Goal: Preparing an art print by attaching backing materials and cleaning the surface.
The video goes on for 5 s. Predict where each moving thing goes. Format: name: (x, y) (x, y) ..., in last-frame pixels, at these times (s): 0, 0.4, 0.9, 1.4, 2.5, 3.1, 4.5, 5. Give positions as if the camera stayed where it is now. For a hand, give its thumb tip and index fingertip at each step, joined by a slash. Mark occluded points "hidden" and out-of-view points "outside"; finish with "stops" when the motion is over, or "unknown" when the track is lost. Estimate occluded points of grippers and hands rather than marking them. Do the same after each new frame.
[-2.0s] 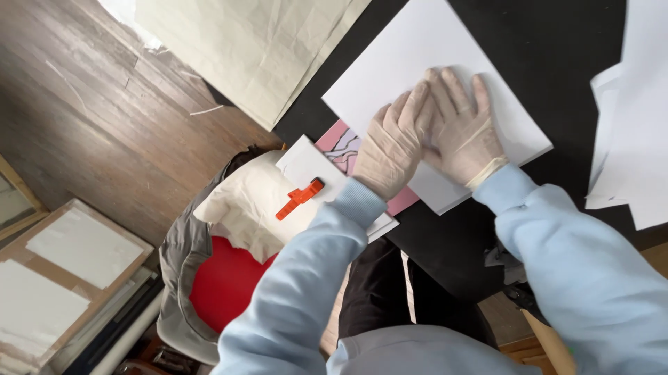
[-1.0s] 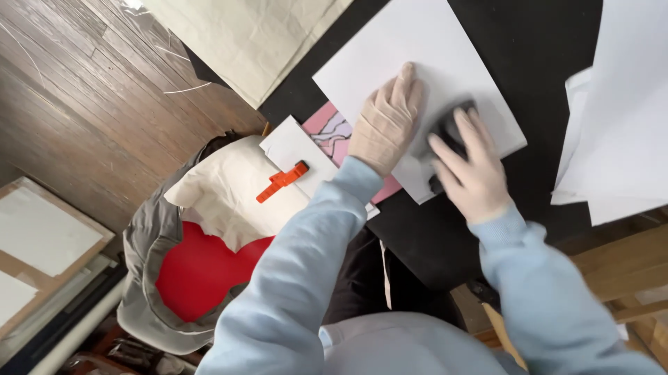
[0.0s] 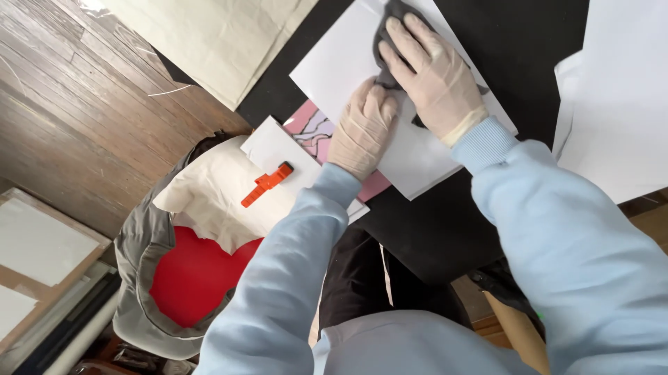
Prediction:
gray cleaning cloth: (397, 42) (455, 117) (474, 142) (469, 92) (530, 208) stops
white paper cover sheet: (402, 83) (402, 83) (402, 83) (402, 83) (402, 83) (417, 99) hidden hidden
pink art print: (315, 131) (315, 131) (315, 131) (315, 131) (315, 131) (315, 131) (315, 131) (385, 125)
folded white paper strip: (287, 161) (287, 161) (287, 161) (287, 161) (287, 161) (287, 161) (324, 185) (321, 181)
left hand: (392, 116)/(393, 99) (392, 116)/(393, 103) (385, 114)/(394, 101) (381, 119)/(390, 96) (384, 126)/(385, 111) (317, 226)/(298, 221) (325, 193)/(321, 193) (325, 191)/(323, 193)
right hand: (406, 69)/(386, 43) (465, 136)/(444, 118) (466, 173)/(456, 157) (420, 104)/(403, 86) (436, 179)/(438, 158) (406, 146)/(397, 127) (594, 180)/(576, 173) (319, 254)/(326, 218)

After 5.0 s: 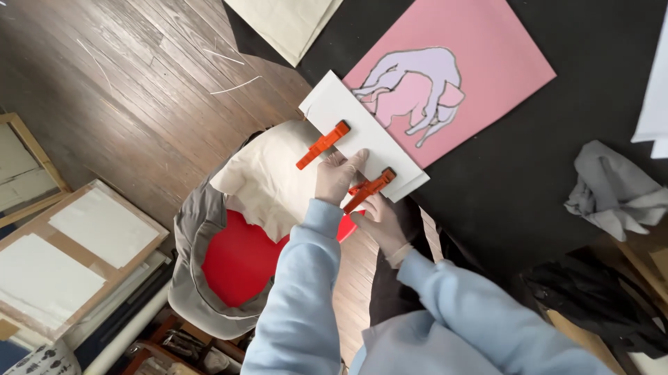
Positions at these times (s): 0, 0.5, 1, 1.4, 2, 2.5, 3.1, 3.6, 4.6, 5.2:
pink art print: (438, 75) (449, 81) (444, 76) (448, 70) (439, 69) (413, 74) (422, 87) (418, 96) (380, 166) (435, 89)
orange spring clamp: (369, 190) (361, 203) (542, 168) (520, 158) stops
orange spring clamp: (324, 144) (324, 144) (324, 144) (324, 144) (353, 133) (353, 178) (664, 37) outside stops
folded white paper strip: (363, 135) (363, 131) (365, 133) (354, 130) (346, 116) (337, 132) (344, 146) (352, 158) (310, 178) (217, 94)
left hand: (365, 154)/(363, 159) (367, 153)/(364, 153) (369, 153)/(366, 151) (371, 147)/(370, 137) (362, 152)/(362, 142) (357, 157)/(358, 146) (357, 161)/(362, 148) (356, 169)/(367, 150) (324, 195)/(336, 166) (241, 121)/(239, 100)
right hand: (353, 219)/(363, 186) (341, 227)/(348, 210) (516, 195)/(568, 162) (371, 205)/(370, 179) (299, 182)/(317, 161) (291, 220)/(299, 215) (606, 46)/(651, 0) (483, 73)/(502, 37) (475, 160)/(459, 127) (543, 47)/(544, 21)

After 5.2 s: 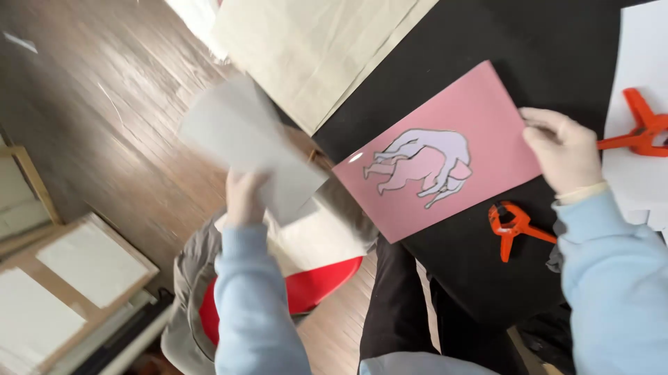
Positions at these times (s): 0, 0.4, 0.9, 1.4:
pink art print: (438, 154) (460, 136) (463, 129) (429, 143)
folded white paper strip: (253, 146) outside outside hidden
left hand: (269, 169)/(268, 150) outside (363, 127)/(349, 112) (378, 217)/(362, 197)
right hand: (526, 130)/(526, 111) (565, 155)/(575, 132) (523, 172)/(551, 140) (497, 157)/(517, 124)

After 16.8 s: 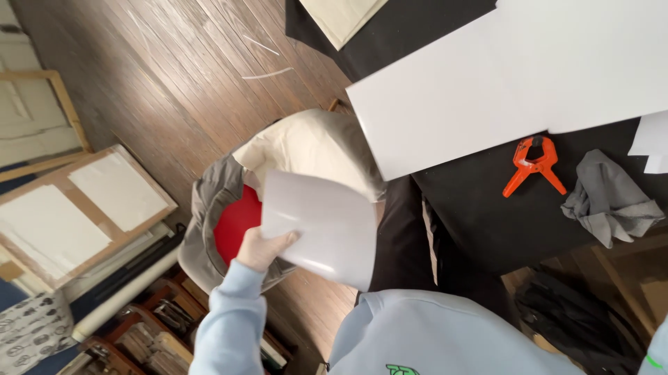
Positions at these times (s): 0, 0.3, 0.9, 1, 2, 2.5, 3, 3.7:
pink art print: hidden hidden hidden hidden (510, 31) (533, 41) outside outside
glossy translucent backing sheet: (318, 227) (278, 192) outside outside (560, 10) outside outside outside
left hand: (295, 234)/(293, 224) (233, 200)/(237, 181) outside outside outside outside outside (453, 102)/(443, 81)

